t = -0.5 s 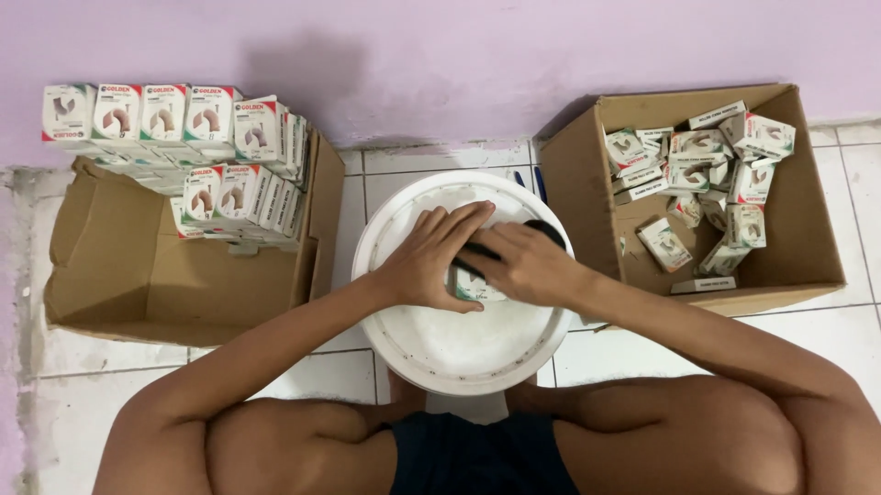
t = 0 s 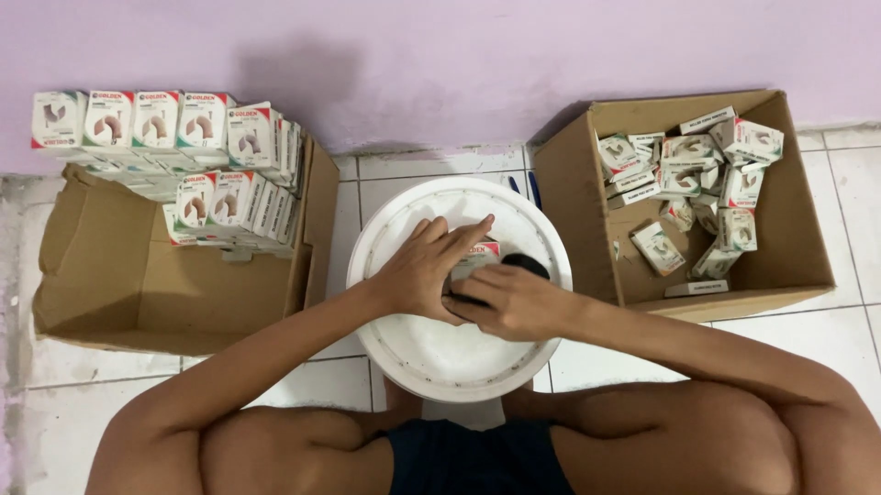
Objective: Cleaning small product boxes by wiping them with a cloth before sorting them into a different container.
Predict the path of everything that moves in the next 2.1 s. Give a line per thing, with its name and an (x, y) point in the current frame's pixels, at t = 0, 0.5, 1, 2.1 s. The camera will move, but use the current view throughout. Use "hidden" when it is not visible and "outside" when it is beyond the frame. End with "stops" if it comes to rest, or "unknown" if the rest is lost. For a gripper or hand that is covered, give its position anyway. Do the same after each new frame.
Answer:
black wiping cloth: (498, 283) (510, 249) (502, 289) (497, 283)

